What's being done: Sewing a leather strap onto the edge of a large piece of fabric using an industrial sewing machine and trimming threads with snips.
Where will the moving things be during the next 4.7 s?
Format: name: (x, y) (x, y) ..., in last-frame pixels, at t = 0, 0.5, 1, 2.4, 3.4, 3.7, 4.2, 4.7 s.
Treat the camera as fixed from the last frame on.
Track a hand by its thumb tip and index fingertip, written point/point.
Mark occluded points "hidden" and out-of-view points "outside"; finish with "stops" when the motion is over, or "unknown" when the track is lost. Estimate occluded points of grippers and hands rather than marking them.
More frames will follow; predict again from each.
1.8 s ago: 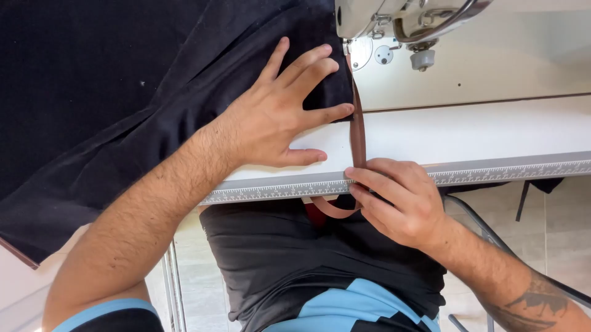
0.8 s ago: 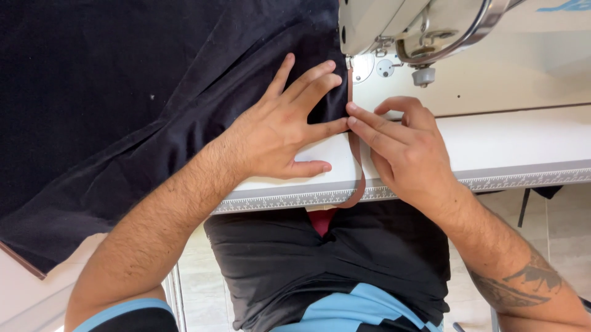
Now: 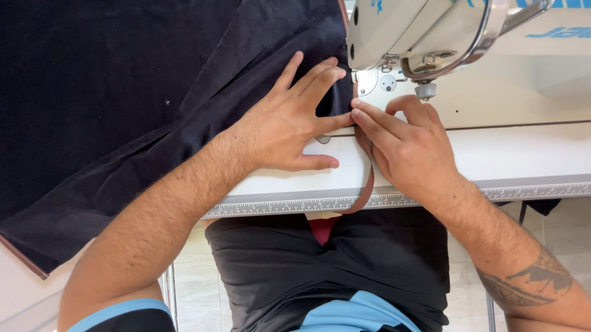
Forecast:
large dark navy fabric piece: (166, 100) (171, 93) (172, 92) (168, 86) (177, 73) (173, 74) (85, 69) (157, 57)
brown leather strap: (366, 152) (368, 142) (365, 141) (363, 149) (362, 139) (364, 145) stops
left hand: (341, 164)/(359, 116) (337, 152)/(359, 108) (341, 149)/(361, 109) (337, 161)/(356, 108) (333, 139)/(350, 78) (334, 141)/(349, 80) (312, 94)/(309, 16) (20, 47)/(15, 47)
right hand: (363, 126)/(355, 108) (377, 142)/(366, 143) (373, 144)/(365, 146) (366, 143)/(359, 125) (370, 118)/(359, 101) (375, 120)/(359, 102) (369, 127)/(350, 114) (364, 137)/(363, 135)

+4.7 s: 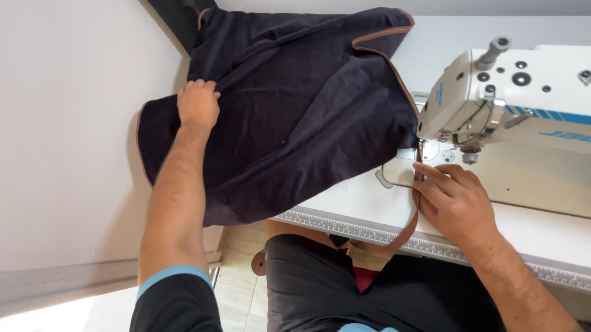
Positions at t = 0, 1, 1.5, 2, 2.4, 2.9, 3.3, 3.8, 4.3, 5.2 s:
large dark navy fabric piece: (282, 111) (274, 187) (283, 168) (295, 172) (295, 170) (283, 168) (290, 168) (291, 171) (292, 172) (300, 166)
brown leather strap: (416, 194) (421, 200) (421, 211) (415, 209) (418, 212) (413, 204) (413, 214) (414, 219) (416, 221) (414, 208)
left hand: (217, 93)/(214, 93) (360, 279)/(360, 256) (366, 226)/(366, 222) (395, 231)/(386, 232) (419, 167)/(398, 164) (405, 152)/(400, 157) (402, 149)/(394, 156) (404, 151)/(398, 154) (401, 151)/(393, 157) (398, 154)/(410, 149)
right hand: (417, 185)/(416, 183) (427, 230)/(412, 222) (424, 245)/(410, 242) (407, 244)/(397, 240) (410, 238)/(404, 235) (422, 166)/(423, 163) (417, 176)/(426, 185) (419, 175)/(413, 159) (421, 178)/(409, 158) (420, 198)/(411, 195)

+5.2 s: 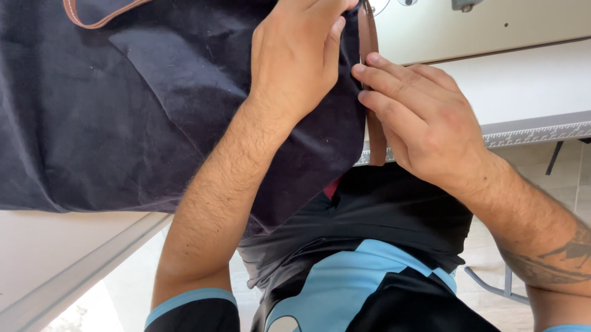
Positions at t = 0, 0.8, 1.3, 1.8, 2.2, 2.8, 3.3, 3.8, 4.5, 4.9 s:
brown leather strap: (374, 120) (371, 104) (370, 93) (368, 90) (366, 93) (371, 100) stops
left hand: (329, 21)/(349, 1) (352, 17)/(341, 34) (347, 32)/(356, 18) (352, 57)/(358, 22) (360, 79)/(354, 20) (364, 79)/(353, 30) (366, 85)/(352, 24) (365, 85)/(358, 21) (366, 77)/(356, 28) (362, 74)/(357, 25)
right hand: (382, 99)/(365, 98) (385, 125)/(368, 131) (384, 130)/(368, 134) (381, 128)/(370, 132) (392, 28)/(365, 12) (390, 31)/(357, 17) (397, 34)/(372, 10) (389, 28)/(364, 3) (377, 28)/(364, 12) (380, 40)/(372, 45)

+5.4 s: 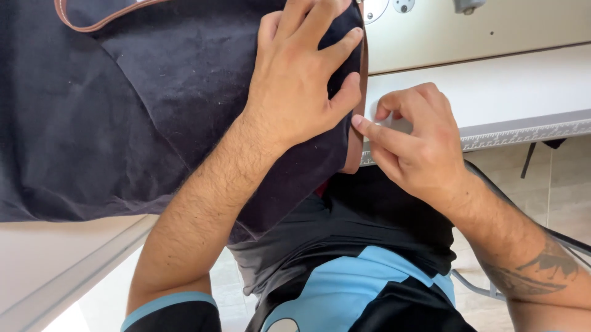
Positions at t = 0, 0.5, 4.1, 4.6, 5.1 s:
large dark navy fabric piece: (155, 115) (152, 123) (169, 104) (156, 108) (152, 109)
brown leather strap: (358, 115) (362, 116) (368, 101) stops
left hand: (353, 73)/(356, 40) (349, 73)/(355, 49) (353, 101)/(354, 39) (343, 95)/(355, 53) (352, 104)/(356, 58)
right hand: (371, 118)/(356, 122) (375, 137)/(362, 128) (444, 86)/(438, 84) (388, 102)/(375, 89) (385, 67)/(366, 52)

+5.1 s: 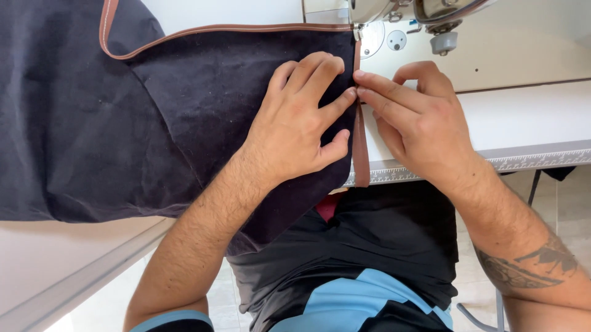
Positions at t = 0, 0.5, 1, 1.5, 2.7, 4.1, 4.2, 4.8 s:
large dark navy fabric piece: (171, 127) (170, 126) (178, 125) (179, 130) (176, 127) (177, 174) (179, 193) (208, 163)
brown leather strap: (359, 129) (363, 126) (368, 128) (367, 137) (366, 143) (366, 139) (366, 139) (358, 133)
left hand: (348, 130)/(352, 91) (358, 123)/(354, 82) (347, 152)/(352, 93) (349, 152)/(358, 105) (360, 156)/(359, 104) (228, 297)/(222, 276) (275, 319)/(267, 278) (325, 221)/(324, 220)
right hand: (377, 99)/(360, 86) (385, 91)/(362, 71) (382, 142)/(372, 139) (384, 168)/(367, 162) (381, 116)/(362, 97) (390, 160)/(369, 164) (390, 162)/(367, 165) (380, 160)/(359, 165)

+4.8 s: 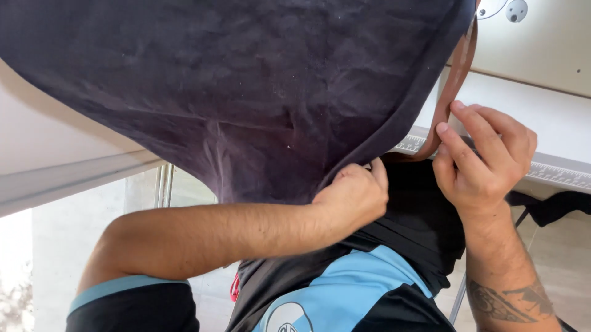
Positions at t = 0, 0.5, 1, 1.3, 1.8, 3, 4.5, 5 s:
large dark navy fabric piece: (259, 88) (264, 82) (322, 78) (307, 70) (314, 67) (334, 76) (279, 62) (256, 77)
brown leather strap: (446, 100) (454, 105) (474, 94) (480, 96) (476, 98) (461, 114) (476, 69) (472, 90)
left hand: (356, 188)/(354, 188) (393, 242)/(379, 250) (462, 157)/(469, 145) (446, 112)/(472, 36) (443, 118)/(461, 55) (402, 31)/outside outside outside
right hand: (462, 132)/(437, 131) (464, 144)/(447, 134) (479, 147)/(462, 141) (477, 140)/(465, 143) (478, 143)/(463, 147) (497, 76)/(469, 64) (478, 108)/(466, 97) (476, 127)/(459, 121)

